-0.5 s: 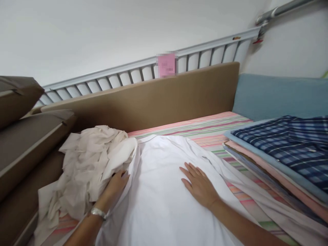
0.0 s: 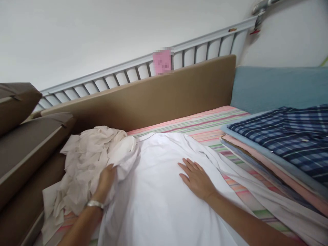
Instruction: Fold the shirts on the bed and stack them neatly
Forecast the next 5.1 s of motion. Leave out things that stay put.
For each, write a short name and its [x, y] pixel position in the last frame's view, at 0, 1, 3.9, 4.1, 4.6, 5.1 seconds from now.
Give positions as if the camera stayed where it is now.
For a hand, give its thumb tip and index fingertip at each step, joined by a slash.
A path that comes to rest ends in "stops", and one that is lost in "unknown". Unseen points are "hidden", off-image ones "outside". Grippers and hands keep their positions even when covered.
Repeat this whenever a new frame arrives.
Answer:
white long-sleeved shirt: [164, 198] [163, 192] outside outside outside outside
left hand: [113, 165]/[115, 165] [132, 168]/[135, 163] outside outside unknown
right hand: [182, 174]/[179, 164] [183, 174]/[179, 163] outside outside outside outside

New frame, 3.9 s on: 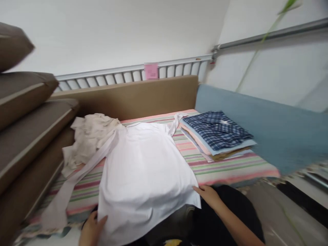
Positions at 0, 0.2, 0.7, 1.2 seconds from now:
left hand: [103, 213]/[102, 213] [93, 228]/[95, 234] unknown
right hand: [193, 186]/[198, 194] [200, 186]/[199, 189] [207, 189]/[207, 192] [209, 200]/[205, 198]

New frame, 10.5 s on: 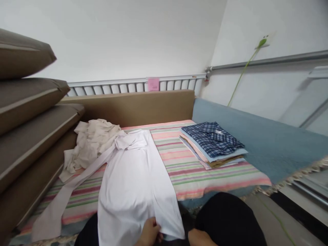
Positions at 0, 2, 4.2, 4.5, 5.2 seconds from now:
white long-sleeved shirt: [136, 179] [136, 164] [136, 153] [135, 168] [134, 172]
left hand: [164, 226]/[163, 227] [113, 125]/[112, 126] [143, 161]/[144, 159] [156, 196]/[159, 196] [158, 202]/[164, 198]
right hand: [188, 238]/[185, 242] [151, 148]/[151, 144] [156, 144]/[150, 148] [154, 173]/[154, 172] [160, 176]/[157, 172]

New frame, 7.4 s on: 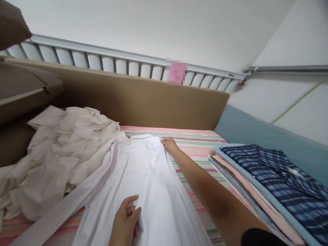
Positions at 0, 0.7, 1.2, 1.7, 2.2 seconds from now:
white long-sleeved shirt: [142, 202] [144, 229] outside outside outside
left hand: [142, 203]/[137, 198] [138, 231]/[131, 217] outside outside outside
right hand: [162, 141]/[162, 142] outside/[200, 240] outside outside outside

